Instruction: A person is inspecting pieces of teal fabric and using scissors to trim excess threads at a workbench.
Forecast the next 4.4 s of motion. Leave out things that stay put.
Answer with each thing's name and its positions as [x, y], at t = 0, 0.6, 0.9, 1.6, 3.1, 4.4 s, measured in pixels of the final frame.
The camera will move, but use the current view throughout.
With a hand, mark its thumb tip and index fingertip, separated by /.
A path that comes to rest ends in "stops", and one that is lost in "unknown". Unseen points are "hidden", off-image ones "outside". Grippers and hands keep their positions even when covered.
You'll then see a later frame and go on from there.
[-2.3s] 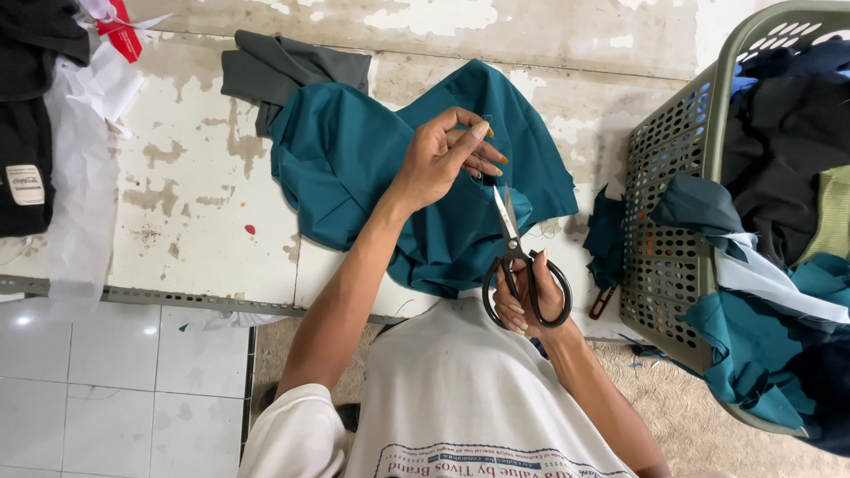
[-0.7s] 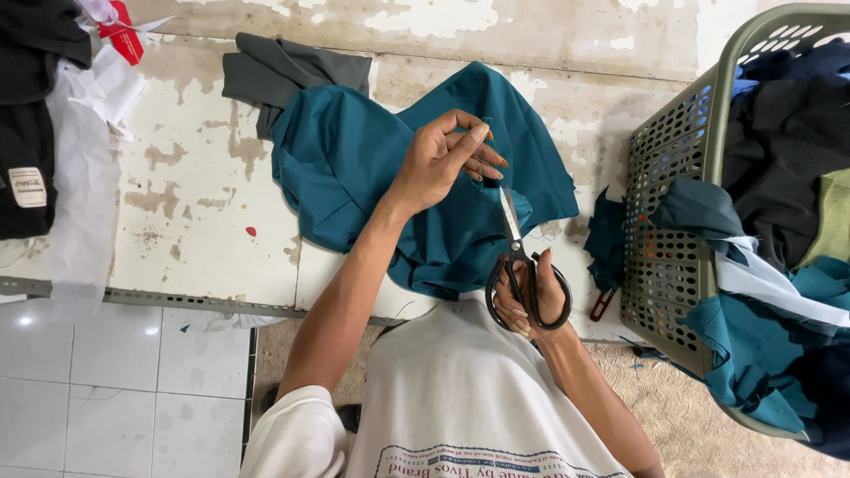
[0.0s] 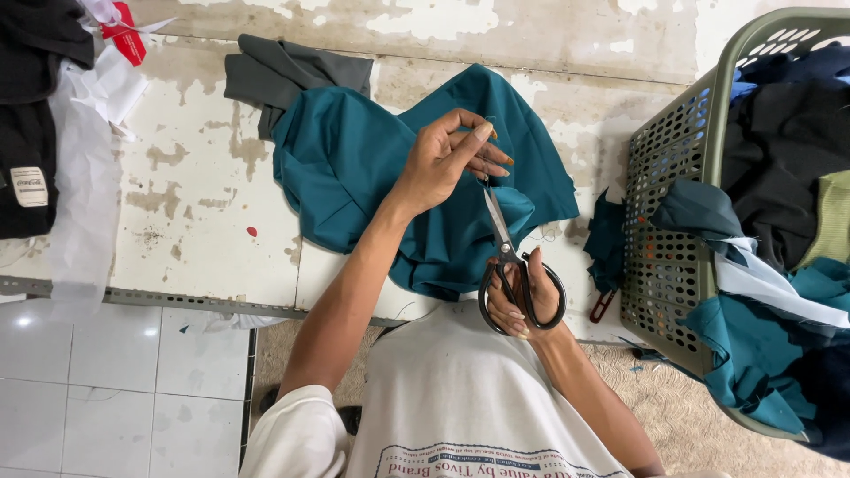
black-handled scissors: [510, 262] [508, 258] [513, 261] [501, 255] [545, 278] [551, 288]
left hand: [484, 131]/[494, 133] [487, 132]/[496, 137] [488, 130]/[497, 132] [496, 131]/[504, 137] [368, 334]/[364, 316] [519, 226]/[507, 235]
right hand: [542, 249]/[496, 287] [531, 247]/[498, 282] [560, 250]/[494, 286] [536, 244]/[488, 277] [565, 254]/[567, 262] [530, 248]/[526, 236]

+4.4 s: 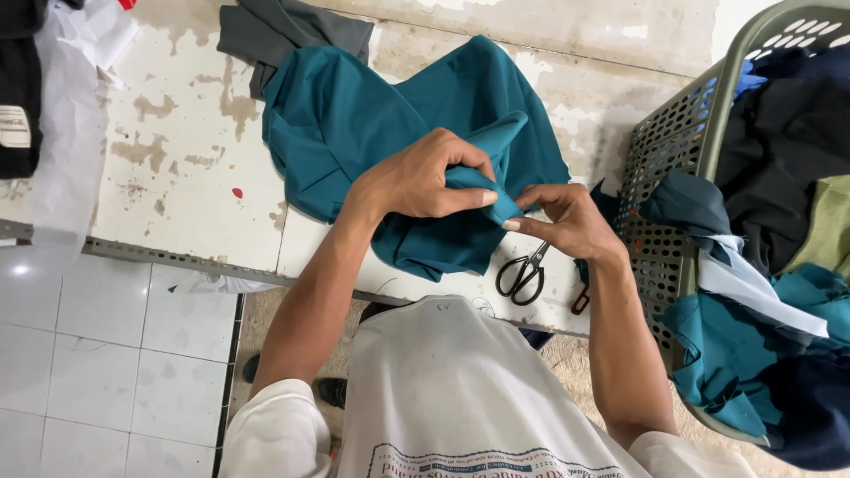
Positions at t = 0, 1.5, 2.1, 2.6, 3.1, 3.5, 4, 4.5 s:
teal fabric garment: [414, 153] [411, 128] [406, 134] [409, 143] [410, 152] stops
right hand: [508, 225]/[506, 213] [486, 187]/[503, 165] [496, 177]/[510, 171] [525, 169]/[536, 170] [538, 166]/[547, 169] [569, 166]/[578, 168] [588, 150]/[599, 151] [489, 157]/[486, 121]

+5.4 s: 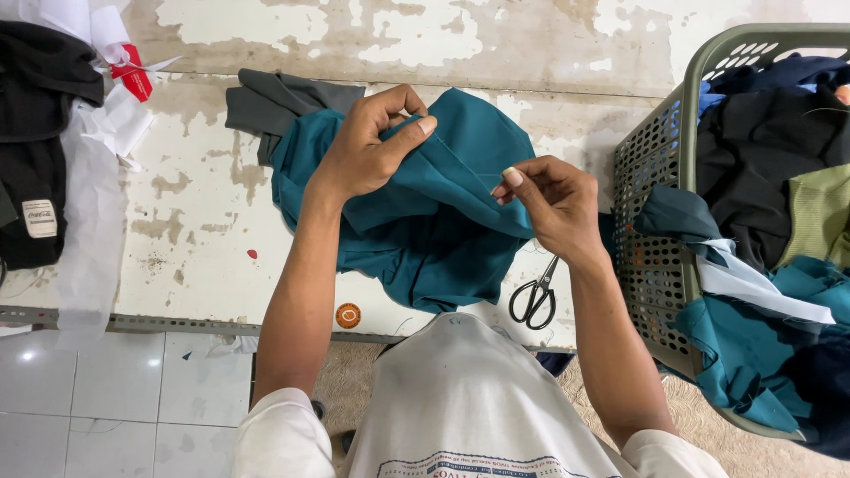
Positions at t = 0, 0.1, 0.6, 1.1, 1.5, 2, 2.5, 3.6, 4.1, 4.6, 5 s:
left hand: [431, 122]/[421, 139] [433, 125]/[422, 141] [444, 138]/[444, 149] [461, 162]/[462, 167] [465, 174]/[472, 182] [467, 178]/[472, 188] [472, 187]/[476, 193] [486, 184]/[490, 188] [481, 161]/[487, 170] [480, 154]/[487, 165] [476, 155]/[482, 165]
right hand: [510, 174]/[505, 178] [514, 169]/[510, 174] [544, 147]/[538, 152] [563, 134]/[554, 142] [507, 162]/[514, 129] [483, 181]/[478, 182] [498, 169]/[495, 181] [506, 162]/[505, 170] [549, 235]/[556, 240] [522, 292]/[541, 285] [527, 297]/[551, 287]

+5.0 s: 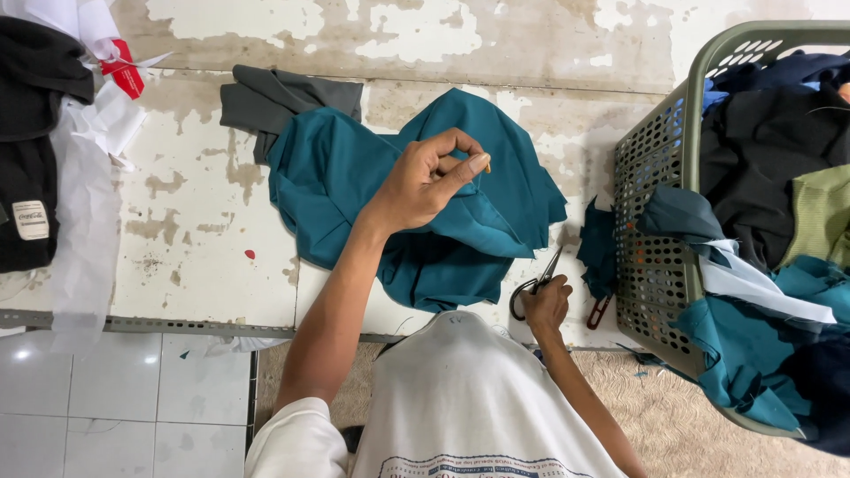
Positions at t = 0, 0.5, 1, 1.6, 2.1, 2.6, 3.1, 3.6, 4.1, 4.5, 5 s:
black-handled scissors: [539, 285] [544, 293] [561, 274] [520, 282] [510, 277] [510, 278] [511, 281] [515, 278] [527, 278] [521, 234] [514, 212]
left hand: [480, 159]/[485, 169] [478, 159]/[484, 168] [470, 155]/[478, 164] [478, 181]/[485, 190] [476, 182]/[480, 192] [480, 184]/[482, 194] [492, 186]/[494, 199] [496, 187]/[497, 200] [486, 175]/[489, 189] [473, 168]/[477, 176] [382, 267]/[384, 276]
right hand: [527, 297]/[551, 286] [530, 295]/[564, 289] [555, 272]/[575, 269] [511, 286]/[518, 248] [502, 284]/[507, 248] [500, 286]/[503, 250] [498, 287]/[500, 255] [500, 282]/[497, 254] [507, 285]/[503, 250] [482, 248]/[506, 211] [479, 220]/[498, 193]

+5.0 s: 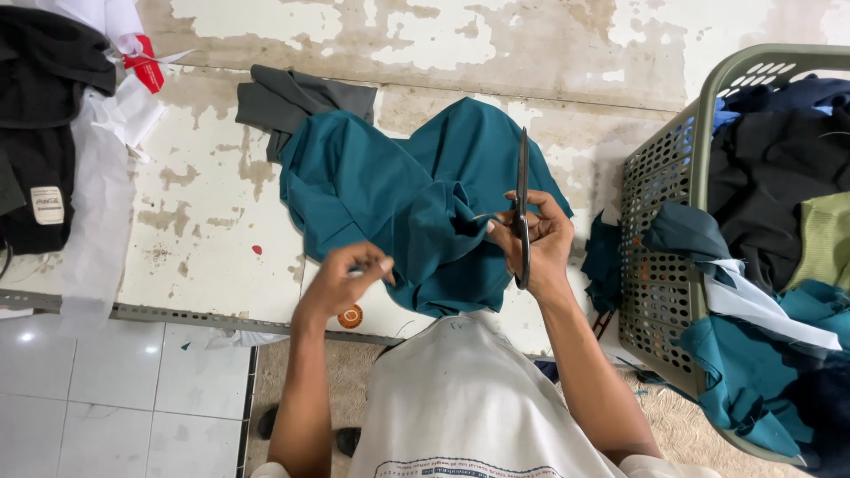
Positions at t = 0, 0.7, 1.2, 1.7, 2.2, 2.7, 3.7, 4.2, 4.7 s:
black-handled scissors: [522, 215] [511, 211] [540, 209] [548, 214] [555, 213] [545, 220] [538, 225] [552, 205] [575, 233]
left hand: [387, 266]/[388, 275] [429, 289]/[410, 295] [461, 220]/[465, 212] [461, 206]/[468, 207] [469, 216]/[478, 216] [468, 202]/[477, 212] [447, 73]/[442, 86] [513, 230]/[512, 211] [489, 161]/[482, 172]
right hand: [486, 225]/[506, 199] [481, 218]/[500, 193] [505, 220]/[527, 195] [514, 228]/[531, 202] [519, 228]/[535, 202] [514, 230]/[529, 204] [501, 240]/[511, 215] [514, 222]/[521, 193] [553, 223]/[575, 224]

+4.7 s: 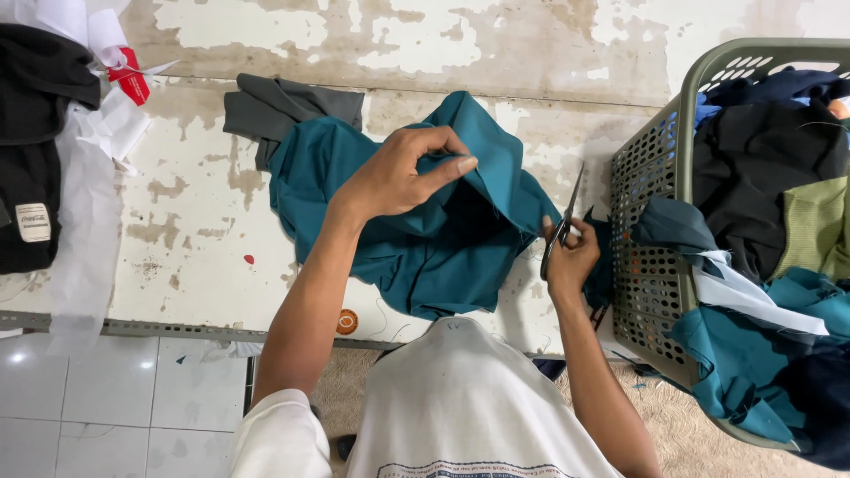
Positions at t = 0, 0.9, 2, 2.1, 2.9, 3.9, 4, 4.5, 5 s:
black-handled scissors: [564, 230] [532, 289] stops
left hand: [473, 162]/[467, 174] [456, 145]/[454, 162] [483, 194]/[474, 204] [484, 195]/[475, 205] [488, 201]/[478, 211] [484, 198]/[474, 209] [485, 200]/[475, 211] [489, 210]/[479, 218] [491, 235]/[485, 230]
right hand: [542, 221]/[564, 221] [523, 289]/[541, 295] [490, 244]/[489, 243] [495, 241]/[492, 240] [486, 246]/[489, 206] [511, 219]/[505, 225] [513, 218]/[508, 224] [531, 202]/[524, 208] [535, 197]/[530, 202]

